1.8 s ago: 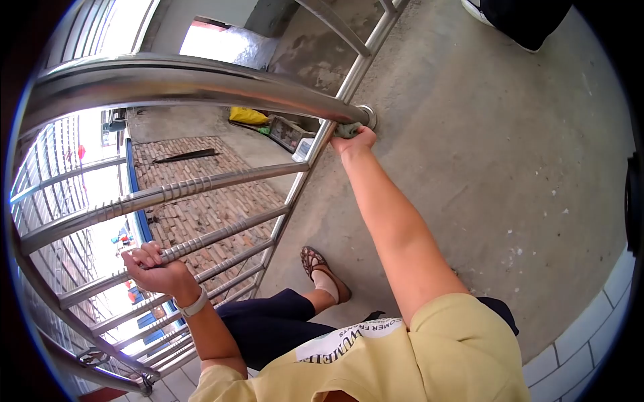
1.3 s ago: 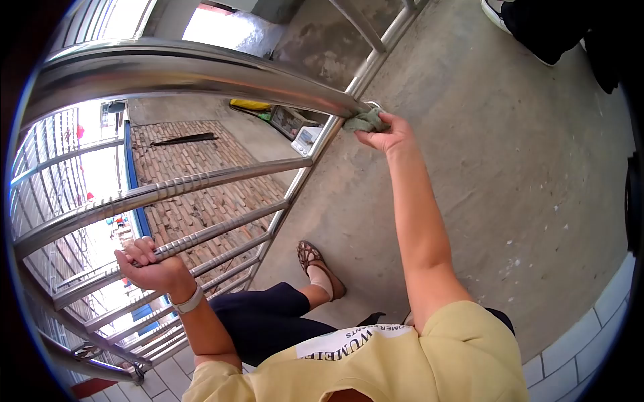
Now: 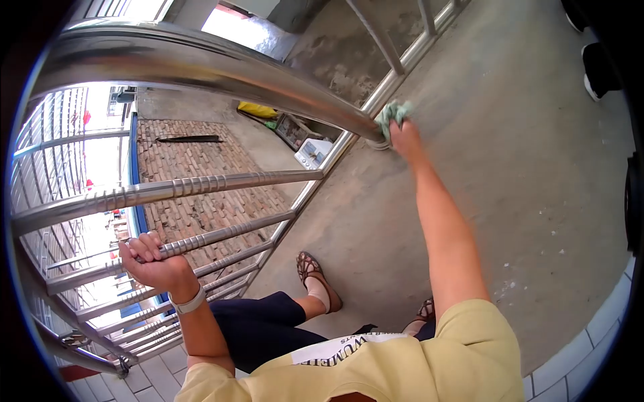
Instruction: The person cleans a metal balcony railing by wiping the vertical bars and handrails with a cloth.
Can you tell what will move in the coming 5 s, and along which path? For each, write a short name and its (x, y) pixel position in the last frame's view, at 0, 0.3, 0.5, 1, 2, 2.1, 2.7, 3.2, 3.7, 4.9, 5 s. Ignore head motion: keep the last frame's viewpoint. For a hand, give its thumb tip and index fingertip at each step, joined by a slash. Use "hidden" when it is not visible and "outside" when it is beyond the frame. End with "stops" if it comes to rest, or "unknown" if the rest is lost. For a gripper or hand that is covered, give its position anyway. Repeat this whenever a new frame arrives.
light green cloth: (393, 116) (410, 120) (405, 85) (364, 69) (372, 86) (373, 86) (406, 112) (382, 71) (367, 96) (291, 69) (341, 93)
right hand: (389, 124)/(394, 123) (422, 107)/(417, 101) (384, 109)/(380, 90) (385, 73)/(375, 58) (399, 94)/(386, 70) (397, 95)/(384, 71) (404, 116)/(404, 105) (384, 65)/(393, 67) (366, 94)/(365, 93) (283, 97)/(274, 55) (346, 107)/(340, 84)

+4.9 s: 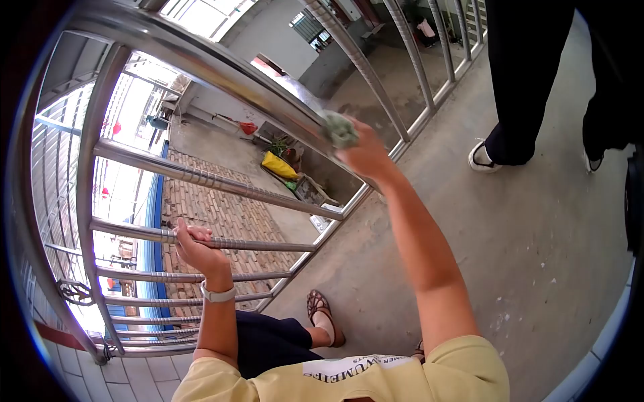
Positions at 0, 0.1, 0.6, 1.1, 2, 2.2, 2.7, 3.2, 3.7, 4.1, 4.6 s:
light green cloth: (338, 130) (364, 152) (322, 130) (294, 134) (412, 156) (402, 147) (406, 160) (387, 161) (386, 207) (397, 165) (479, 138)
right hand: (333, 146)/(329, 119) (367, 162)/(363, 146) (318, 149)/(322, 105) (291, 145)/(305, 102) (405, 150)/(406, 149) (396, 139)/(398, 142) (395, 156)/(399, 151) (383, 170)/(385, 152) (387, 209)/(388, 201) (400, 184)/(398, 159) (491, 133)/(483, 97)

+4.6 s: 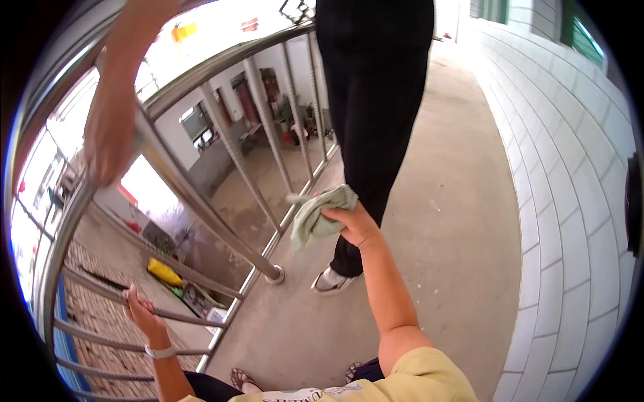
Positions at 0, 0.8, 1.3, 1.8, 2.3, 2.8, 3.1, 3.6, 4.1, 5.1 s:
light green cloth: (320, 213) (342, 196) (320, 190) (331, 190) (330, 185) (337, 182) (349, 177) (340, 179) (339, 185) (209, 130)
left hand: (131, 285)/(135, 301) (130, 286)/(136, 299) (126, 280)/(130, 281) (133, 288)/(134, 289) (133, 286)/(127, 290) (204, 223)/(174, 209) (208, 180)/(195, 174) stops
right hand: (325, 209)/(321, 192) (354, 183)/(349, 175) (323, 181)/(329, 169) (347, 176)/(337, 175) (343, 171)/(339, 168) (352, 170)/(346, 165) (364, 165)/(358, 160) (356, 168)/(350, 163) (364, 172)/(351, 163) (215, 111)/(229, 96)

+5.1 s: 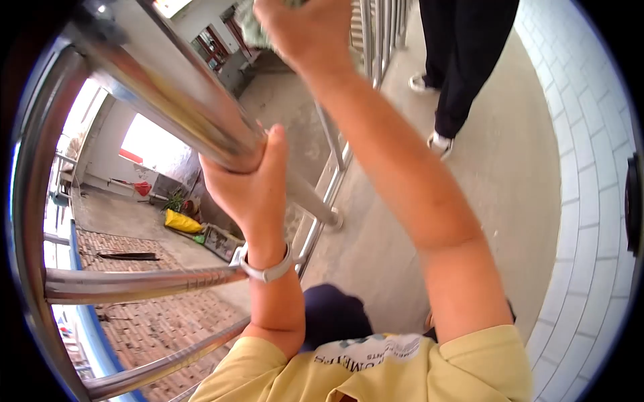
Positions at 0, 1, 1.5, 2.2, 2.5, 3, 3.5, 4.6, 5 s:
light green cloth: (256, 24) (309, 113) (328, 159) (340, 174) (341, 176) (342, 176) (354, 68) (367, 180) (350, 143)
left hand: (269, 126)/(235, 119) (264, 127)/(235, 131) (266, 131)/(239, 130) (262, 123)/(231, 122) (264, 121)/(231, 121) (262, 119)/(232, 120) (262, 119)/(232, 122) (253, 120)/(238, 121) (252, 128)/(240, 119)
right hand: outside (304, 106)/(304, 96) (325, 152)/(325, 145) (338, 169)/(339, 154) (340, 169)/(341, 155) (340, 168)/(340, 157) (371, 43)/(355, 36) (382, 161)/(367, 162) (352, 139)/(355, 137)

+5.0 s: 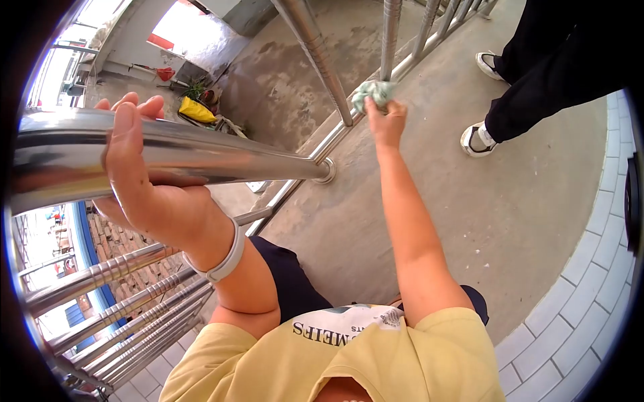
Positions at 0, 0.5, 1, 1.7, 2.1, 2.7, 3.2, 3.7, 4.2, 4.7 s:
light green cloth: (372, 96) (362, 107) (368, 73) (354, 111) (365, 140) (372, 95) (360, 87) (342, 121) (341, 137) (335, 139)
left hand: (129, 122)/(125, 99) (127, 126)/(126, 99) (133, 127)/(121, 101) (130, 121)/(133, 99) (125, 122)/(129, 95) (128, 115)/(113, 103) (128, 126)/(106, 108) (135, 114)/(99, 120) (136, 112)/(110, 120) (136, 110)/(106, 116)
right hand: (376, 93)/(381, 91) (355, 106)/(358, 106) (362, 82)/(374, 84) (361, 110)/(355, 117) (385, 130)/(378, 134) (367, 77)/(377, 88) (370, 84)/(362, 79) (358, 101)/(341, 106) (352, 124)/(337, 127) (318, 130)/(337, 131)

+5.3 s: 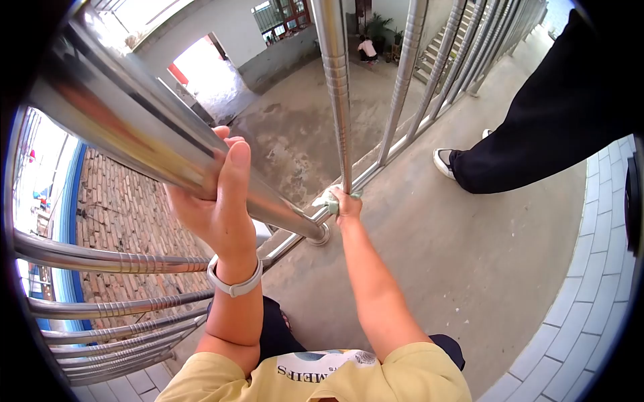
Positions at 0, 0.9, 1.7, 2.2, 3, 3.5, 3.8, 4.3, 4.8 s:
light green cloth: (332, 201) (323, 208) (322, 213) (322, 211) (323, 211) (322, 211) (322, 213) (396, 193) (374, 67)
right hand: (334, 186)/(338, 185) (319, 202)/(324, 199) (320, 204)/(324, 201) (320, 204)/(324, 202) (320, 203)/(324, 203) (320, 203)/(325, 202) (322, 204)/(330, 210) (400, 187)/(404, 180) (394, 52)/(406, 55)

